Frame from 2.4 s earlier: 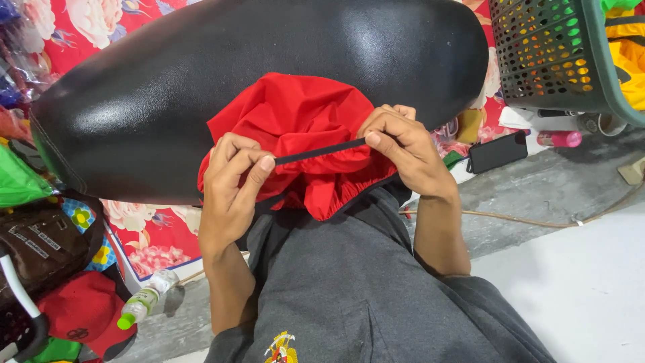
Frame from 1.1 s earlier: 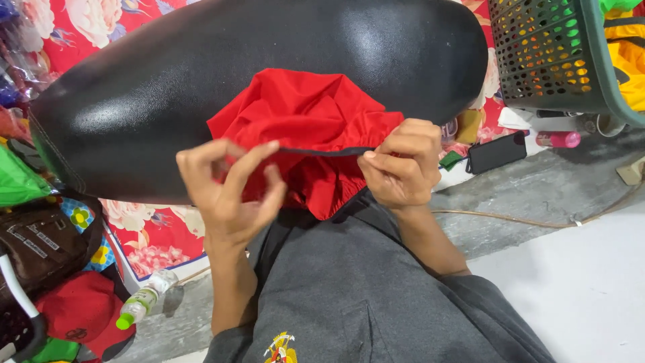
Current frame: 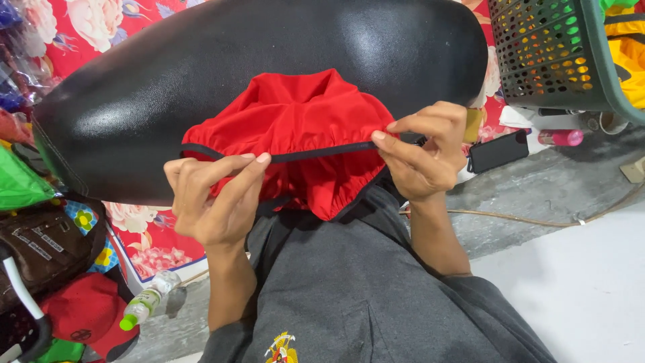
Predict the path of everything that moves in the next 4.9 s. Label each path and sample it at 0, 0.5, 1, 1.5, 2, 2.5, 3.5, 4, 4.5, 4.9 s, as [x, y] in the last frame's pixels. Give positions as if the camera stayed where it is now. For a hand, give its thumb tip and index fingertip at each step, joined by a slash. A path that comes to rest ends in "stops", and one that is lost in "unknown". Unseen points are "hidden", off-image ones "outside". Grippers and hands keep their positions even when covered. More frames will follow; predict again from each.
left hand: [260, 147]/[265, 161] [236, 150]/[244, 159] [277, 161]/[275, 169] [257, 147]/[261, 166] [252, 147]/[260, 157] [249, 147]/[267, 152] [313, 145]/[320, 161] [272, 153]/[276, 165] [246, 153]/[251, 169] [283, 167]/[286, 165]
right hand: [374, 131]/[375, 134] [379, 125]/[382, 127] [354, 150]/[354, 157] [371, 124]/[369, 150] [377, 122]/[373, 146] [345, 144]/[349, 139] [350, 145]/[360, 157] [368, 139]/[363, 143] [379, 127]/[376, 133] [347, 141]/[345, 130]

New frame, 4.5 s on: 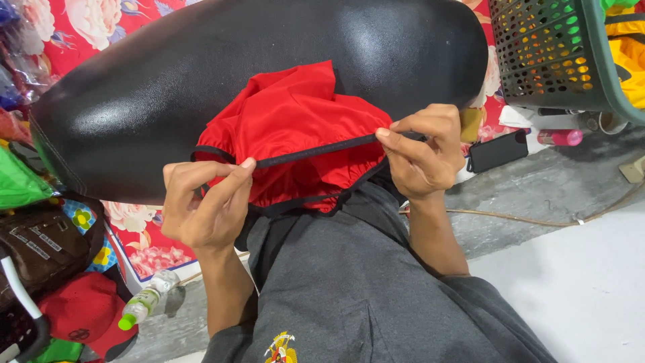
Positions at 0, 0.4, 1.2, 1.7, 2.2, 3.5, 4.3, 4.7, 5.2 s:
red seat cover with black trim: [292, 135] [290, 135] [297, 138] [297, 138] [293, 133] [296, 122] [297, 128] stops
left hand: [247, 152]/[251, 168] [284, 166]/[286, 164] [255, 149]/[265, 157] [253, 149]/[261, 156] [270, 150]/[287, 158] [251, 168]/[255, 179] [228, 162]/[233, 175] [268, 167]/[270, 164] [240, 148]/[246, 172]
right hand: [380, 126]/[378, 133] [348, 140]/[346, 129] [368, 125]/[360, 141] [371, 127]/[361, 138] [354, 142]/[359, 145] [380, 135]/[384, 144] [390, 121]/[391, 128] [344, 151]/[342, 150] [366, 118]/[362, 141]

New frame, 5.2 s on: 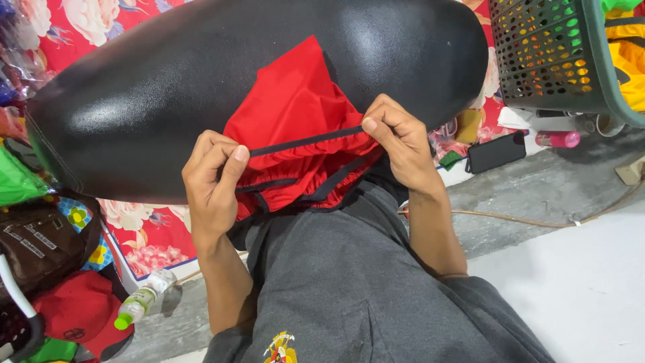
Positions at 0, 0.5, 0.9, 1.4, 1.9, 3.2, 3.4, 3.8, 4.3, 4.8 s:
red seat cover with black trim: [297, 127] [297, 127] [293, 125] [291, 119] stops
left hand: [241, 146]/[246, 170] [239, 146]/[248, 164] [252, 147]/[266, 151] [326, 165]/[325, 150] [251, 132]/[276, 139] [207, 157]/[219, 169] [238, 150]/[245, 160] [267, 157]/[267, 154] [268, 156]/[269, 155] [303, 160]/[279, 140]
right hand: [367, 117]/[363, 140] [369, 116]/[364, 135] [345, 137]/[349, 137] [352, 146]/[364, 164] [330, 154]/[339, 151] [398, 113]/[399, 117] [382, 112]/[379, 119] [344, 139]/[334, 129] [337, 173]/[323, 149] [340, 132]/[367, 159]

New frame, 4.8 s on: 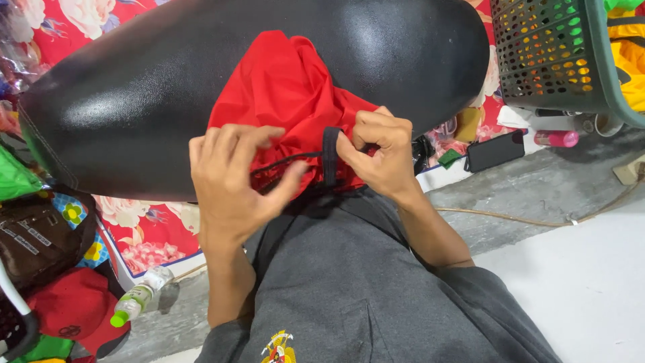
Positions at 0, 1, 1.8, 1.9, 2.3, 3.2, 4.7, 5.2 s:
left hand: [304, 157]/[280, 137] [289, 159]/[286, 166] [271, 158]/[275, 167] [266, 157]/[272, 153] [291, 190]/[284, 165] [263, 166]/[267, 181] [250, 149]/[258, 163] [243, 151]/[253, 162]
right hand: [341, 129]/[369, 157] [368, 136]/[377, 154] [371, 140]/[372, 148] [358, 150]/[357, 144] [358, 130]/[366, 137] [413, 131]/[393, 138] [377, 113]/[373, 135] [384, 112]/[379, 132]

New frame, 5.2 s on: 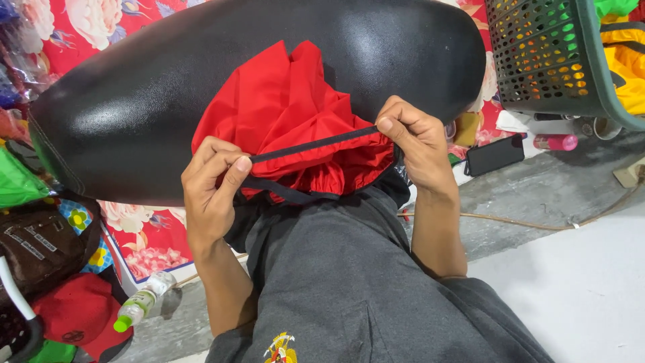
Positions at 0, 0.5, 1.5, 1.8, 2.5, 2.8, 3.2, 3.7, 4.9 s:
left hand: [244, 156]/[254, 167] [282, 180]/[279, 172] [302, 152]/[305, 167] [267, 165]/[271, 176] [274, 159]/[275, 152] [270, 156]/[273, 166] [251, 150]/[259, 162] [243, 152]/[254, 159] [249, 192]/[232, 157]
right hand: [381, 117]/[377, 137] [351, 158]/[348, 150] [359, 140]/[365, 144] [380, 134]/[383, 138] [361, 133]/[359, 128] [355, 145]/[351, 152] [372, 121]/[365, 138] [379, 120]/[371, 135] [375, 126]/[376, 128]

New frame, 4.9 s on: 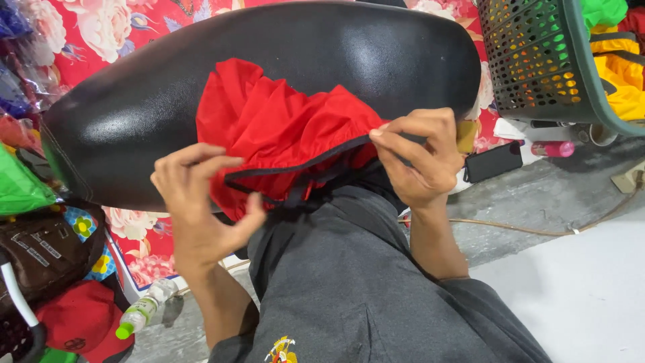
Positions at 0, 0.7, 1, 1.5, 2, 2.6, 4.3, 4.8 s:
red seat cover with black trim: [277, 133] [276, 130] [275, 131] [272, 129] [274, 132] [274, 133] hidden outside
left hand: [253, 196]/[238, 162] [262, 160]/[266, 169] [250, 160]/[255, 170] [284, 162]/[288, 161] [260, 153]/[267, 160] [255, 153]/[261, 159] [145, 168]/[76, 116] [317, 176]/[278, 136]
right hand: [374, 132]/[375, 133] [376, 133]/[379, 135] [381, 131]/[382, 132] [355, 141]/[350, 139] [376, 127]/[367, 142] [382, 123]/[373, 136] unknown

